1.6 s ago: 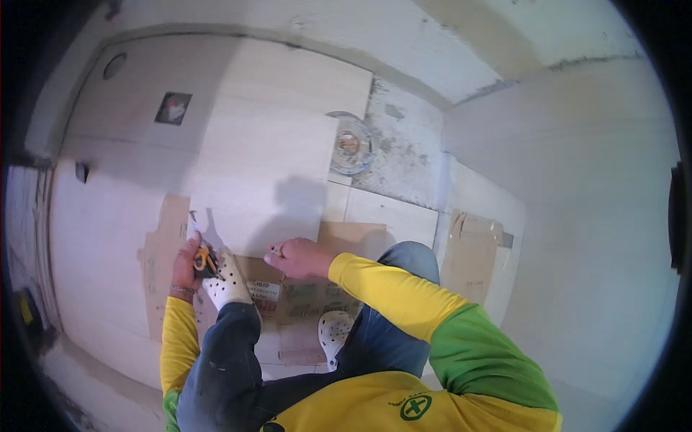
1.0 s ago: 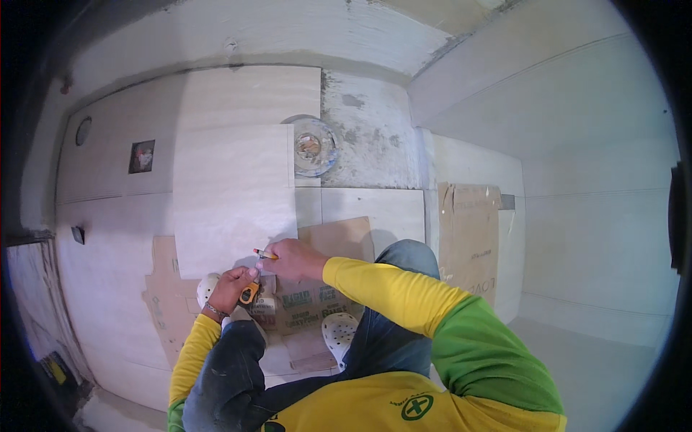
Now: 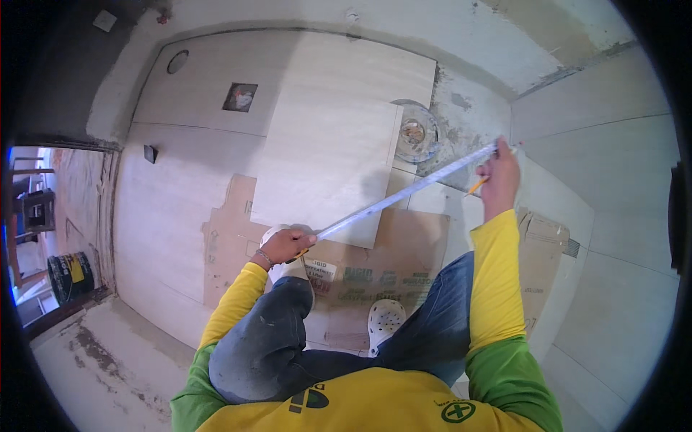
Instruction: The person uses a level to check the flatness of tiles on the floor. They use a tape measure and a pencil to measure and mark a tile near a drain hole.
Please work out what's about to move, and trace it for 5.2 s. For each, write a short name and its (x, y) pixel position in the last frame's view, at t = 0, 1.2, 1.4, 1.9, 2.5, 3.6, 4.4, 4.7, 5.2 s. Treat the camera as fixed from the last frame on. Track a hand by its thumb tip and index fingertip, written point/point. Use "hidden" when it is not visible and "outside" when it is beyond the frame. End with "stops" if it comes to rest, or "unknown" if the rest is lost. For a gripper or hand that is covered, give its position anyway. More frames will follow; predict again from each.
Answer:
black and yellow tape measure: (302, 247) (269, 138) (317, 85) (384, 115) (390, 117) (406, 130) stops
yellow pencil with red eraser: (479, 183) (355, 220) (349, 219) (387, 236) (407, 240) (414, 239) (419, 241) stops
left hand: (314, 237)/(303, 246) (281, 139)/(272, 141) (332, 87)/(321, 85) (393, 113)/(382, 111) (399, 115)/(389, 111) (411, 127)/(403, 120) (414, 127)/(406, 119) stops
right hand: (497, 135)/(491, 147) (357, 221)/(367, 219) (349, 229)/(357, 226) (385, 243)/(393, 246) (402, 243)/(410, 248) (408, 241)/(418, 244) (412, 241)/(422, 246) stops

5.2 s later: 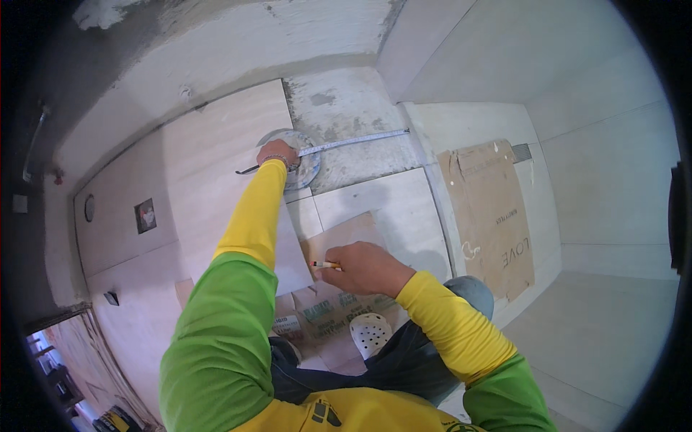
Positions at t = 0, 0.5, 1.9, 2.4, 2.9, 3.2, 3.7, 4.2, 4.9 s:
black and yellow tape measure: (292, 157) (290, 156) (290, 157) (291, 157) (292, 158) (291, 158) (291, 156) (282, 159) (174, 273)
yellow pencil with red eraser: (329, 265) (329, 265) (329, 263) (329, 263) (329, 261) (328, 260) (325, 257) (308, 250) (266, 267)
left hand: (297, 152)/(282, 150) (296, 151)/(281, 149) (294, 151)/(280, 148) (296, 151)/(281, 148) (297, 151)/(282, 150) (296, 150)/(281, 149) (294, 150)/(280, 148) (289, 149)/(274, 155) (182, 264)/(176, 276)
right hand: (321, 271)/(335, 267) (323, 272)/(335, 268) (322, 270)/(337, 265) (322, 269)/(336, 265) (322, 267)/(334, 262) (322, 265)/(337, 263) (319, 264)/(334, 262) (302, 255)/(317, 252) (260, 276)/(283, 269)

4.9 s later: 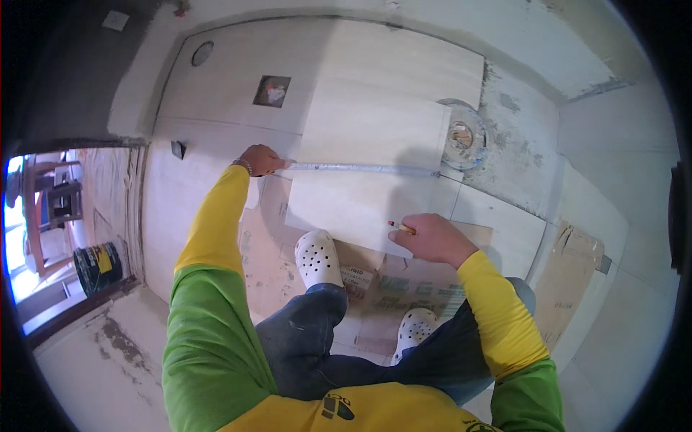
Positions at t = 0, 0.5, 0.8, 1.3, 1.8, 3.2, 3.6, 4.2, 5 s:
black and yellow tape measure: (277, 165) (283, 173) (285, 167) (292, 163) (290, 165) (302, 163) (319, 144) (446, 163) (419, 117)
yellow pencil with red eraser: (402, 227) (400, 223) (402, 223) (403, 222) (402, 224) (407, 232) (395, 231) (521, 205) (487, 220)
left hand: (293, 162)/(276, 169) (293, 171)/(278, 174) (294, 165)/(282, 163) (297, 164)/(291, 160) (293, 162)/(294, 162) (299, 160)/(299, 161) (328, 141)/(319, 146) (463, 163)/(450, 158) (432, 120)/(420, 118)
right hand: (394, 233)/(414, 238) (390, 228)/(413, 234) (390, 228)/(413, 233) (391, 228)/(414, 234) (390, 229)/(414, 234) (397, 239)/(410, 242) (396, 240)/(405, 240) (516, 205)/(518, 212) (486, 225)/(495, 204)

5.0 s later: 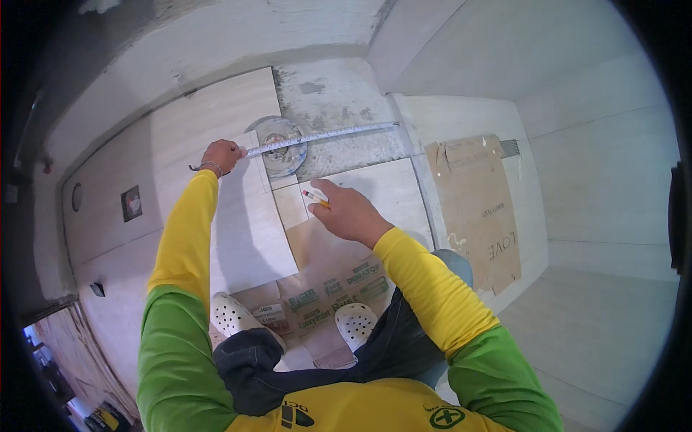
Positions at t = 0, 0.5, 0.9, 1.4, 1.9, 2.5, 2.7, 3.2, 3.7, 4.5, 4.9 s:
black and yellow tape measure: (236, 154) (258, 146) stops
yellow pencil with red eraser: (317, 199) (343, 199) (339, 200) (340, 201) stops
left hand: (246, 150)/(238, 154) (262, 141)/(252, 142) stops
right hand: (316, 203)/(319, 180) (332, 204)/(337, 188) (331, 207)/(336, 192) (331, 209)/(335, 196) stops

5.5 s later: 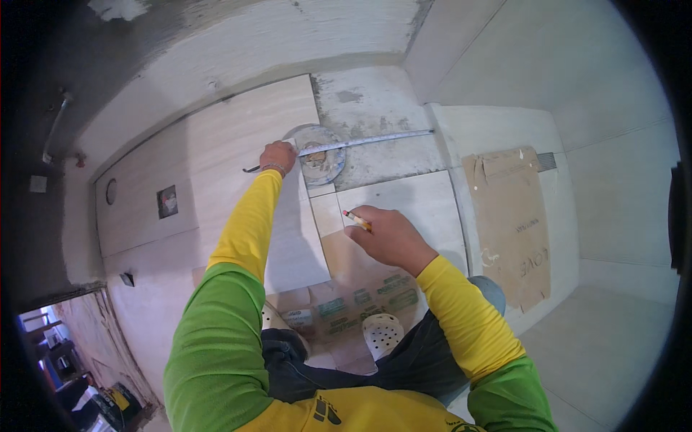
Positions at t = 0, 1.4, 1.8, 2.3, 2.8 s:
black and yellow tape measure: (291, 154) (202, 212) (287, 178) (288, 163) (257, 179)
yellow pencil with red eraser: (358, 220) (325, 152) (468, 132) (449, 116) (382, 149)
left hand: (296, 149)/(288, 149) (220, 185)/(220, 195) (297, 154)/(292, 162) (299, 141)/(295, 150) (267, 172)/(262, 180)
right hand: (348, 228)/(355, 219) (319, 117)/(314, 122) (460, 82)/(456, 92) (419, 75)/(431, 96) (369, 118)/(370, 134)

